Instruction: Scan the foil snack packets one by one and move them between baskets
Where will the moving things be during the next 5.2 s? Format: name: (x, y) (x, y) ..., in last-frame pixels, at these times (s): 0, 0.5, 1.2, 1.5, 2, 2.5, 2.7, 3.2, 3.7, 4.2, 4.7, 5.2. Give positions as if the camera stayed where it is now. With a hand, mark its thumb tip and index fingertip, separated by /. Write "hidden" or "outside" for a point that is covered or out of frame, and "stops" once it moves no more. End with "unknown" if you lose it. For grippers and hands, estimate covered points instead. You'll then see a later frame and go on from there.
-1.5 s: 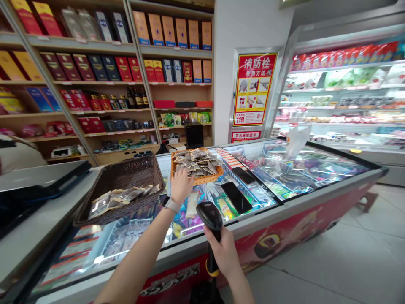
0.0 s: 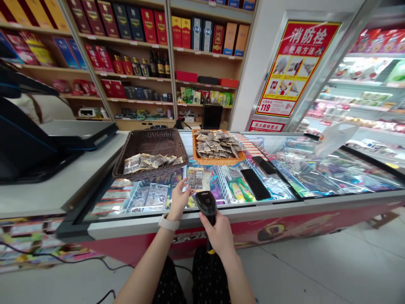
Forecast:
black and yellow barcode scanner: (208, 213) (209, 212) (194, 206) (198, 208) (232, 201) (237, 202) (232, 202) (196, 210) (185, 216) (187, 214) (216, 206) (228, 203)
foil snack packet: (198, 179) (198, 179) (168, 153) (165, 157) stops
foil snack packet: hidden hidden hidden hidden hidden (199, 144) (201, 148) (173, 179) (168, 182) (168, 182) (174, 158) hidden
left hand: (190, 187)/(189, 178) (190, 187)/(188, 178) (162, 158)/(163, 153) (157, 162)/(163, 162) (204, 149)/(197, 143) (201, 146)/(195, 139) (203, 146)/(198, 137) (173, 185)/(165, 175) (168, 189)/(160, 179) (168, 189)/(161, 179) (172, 156)/(172, 154) (200, 149)/(199, 146)
right hand: (202, 212)/(203, 214) (203, 210)/(202, 213) (188, 206)/(185, 209) (192, 208)/(188, 212) (229, 199)/(222, 203) (233, 200)/(227, 203) (228, 200)/(222, 205) (189, 210)/(186, 213) (177, 217)/(177, 217) (179, 216)/(180, 217) (211, 205)/(208, 209) (225, 201)/(219, 206)

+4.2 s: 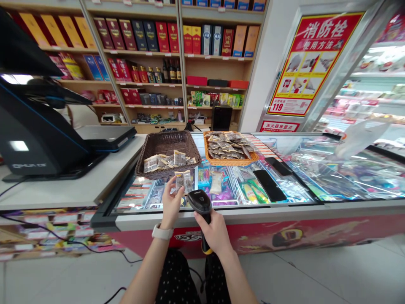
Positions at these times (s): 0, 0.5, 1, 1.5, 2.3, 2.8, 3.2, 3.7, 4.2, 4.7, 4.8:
black and yellow barcode scanner: (202, 211) (231, 205) (242, 202) (261, 204) (219, 209) (214, 210) (214, 210) (212, 206) (207, 211) (232, 200) (243, 201)
foil snack packet: (184, 181) (188, 158) hidden hidden hidden hidden hidden hidden hidden hidden hidden
foil snack packet: hidden hidden hidden (217, 139) (198, 177) (195, 177) (195, 177) (181, 162) hidden hidden hidden
left hand: (184, 187)/(177, 177) (186, 157)/(186, 155) (213, 149)/(212, 147) (221, 143)/(218, 142) (194, 185)/(190, 186) (193, 186)/(189, 186) (192, 186)/(189, 185) (176, 174)/(177, 173) unknown
right hand: (196, 213)/(195, 214) (226, 203)/(222, 207) (239, 200)/(233, 205) (259, 200)/(252, 204) (214, 209)/(211, 212) (208, 210)/(207, 212) (208, 209)/(207, 212) (205, 206)/(202, 208) (201, 212)/(199, 217) (227, 200)/(221, 204) (238, 199)/(231, 203)

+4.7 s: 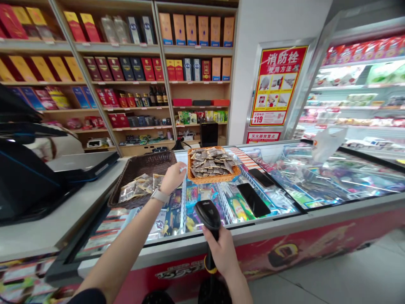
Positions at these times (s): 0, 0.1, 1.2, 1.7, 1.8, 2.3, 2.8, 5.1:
black and yellow barcode scanner: (211, 225) (222, 224) (208, 228) (209, 239) (209, 238) (207, 228) (202, 234) (233, 211)
foil snack packet: hidden hidden (190, 194) (195, 201) (193, 203) (193, 197) (186, 200) hidden
left hand: (182, 170)/(186, 167) (193, 172)/(195, 167) (182, 189)/(173, 192) (187, 200)/(184, 200) (187, 201)/(185, 199) (187, 198)/(184, 197) (185, 198)/(184, 198) (210, 163)/(204, 161)
right hand: (204, 225)/(201, 230) (215, 223)/(212, 227) (199, 229)/(199, 227) (199, 242)/(199, 237) (200, 242)/(200, 238) (198, 231)/(198, 230) (194, 234)/(197, 237) (227, 209)/(223, 211)

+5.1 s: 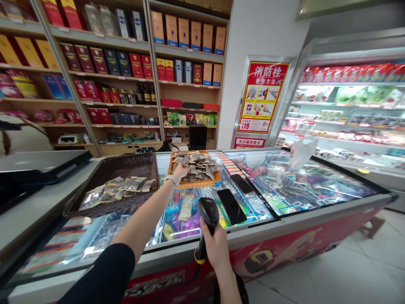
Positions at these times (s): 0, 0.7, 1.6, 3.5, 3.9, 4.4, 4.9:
black and yellow barcode scanner: (208, 220) (171, 238) (167, 241) (194, 234) (195, 231) (167, 239) (163, 241)
foil snack packet: (184, 162) (158, 204) (143, 198) hidden hidden hidden hidden
foil snack packet: hidden hidden hidden (178, 171) (168, 168) (153, 196) (153, 201)
left hand: (192, 168)/(187, 166) (154, 209)/(152, 199) (136, 206)/(137, 196) (175, 178)/(176, 174) (165, 169)/(167, 165) (148, 210)/(147, 204) (147, 215)/(146, 210)
right hand: (202, 219)/(199, 220) (161, 240)/(164, 238) (157, 243)/(160, 239) (187, 234)/(185, 236) (188, 231)/(186, 231) (158, 242)/(160, 241) (152, 245)/(158, 241)

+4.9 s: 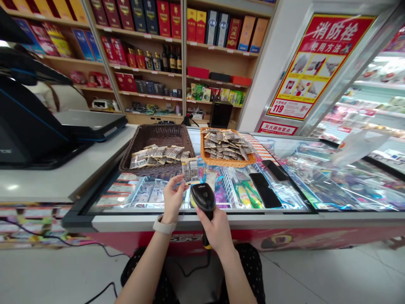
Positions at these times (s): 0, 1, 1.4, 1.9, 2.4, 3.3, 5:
black and yellow barcode scanner: (204, 206) (198, 205) (222, 198) (249, 204) (246, 203) (206, 204) (224, 200)
foil snack packet: (190, 170) (150, 150) hidden hidden hidden hidden hidden
foil snack packet: hidden hidden hidden (213, 141) (215, 142) (194, 166) (160, 127)
left hand: (186, 181)/(183, 177) (156, 153)/(160, 152) (186, 147)/(186, 144) (218, 146)/(213, 146) (216, 145)/(215, 143) (187, 174)/(186, 172) (159, 126)/(161, 128)
right hand: (198, 207)/(198, 205) (191, 207)/(190, 207) (217, 198)/(211, 199) (246, 203)/(237, 203) (242, 202)/(234, 201) (199, 205)/(199, 205) (218, 199)/(213, 198)

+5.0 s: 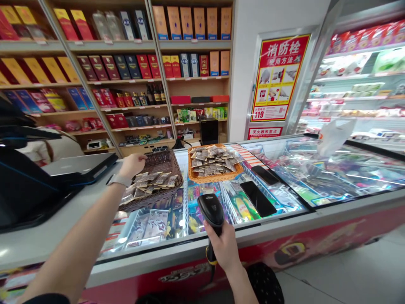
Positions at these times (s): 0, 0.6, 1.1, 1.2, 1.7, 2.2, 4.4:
black and yellow barcode scanner: (213, 220) (245, 220) (238, 221) (232, 220) (204, 233) (204, 234) (237, 221)
foil snack packet: hidden (213, 165) (212, 166) (207, 170) (191, 196) (190, 194) hidden
left hand: (144, 158)/(147, 160) (217, 167)/(212, 171) (210, 168)/(205, 169) (205, 172)/(200, 173) (188, 204)/(183, 204) (188, 204)/(184, 203) (212, 163)/(211, 167)
right hand: (205, 221)/(203, 221) (239, 221)/(235, 219) (231, 221)/(229, 220) (225, 220)/(223, 218) (196, 233)/(199, 231) (195, 234)/(198, 233) (230, 220)/(227, 219)

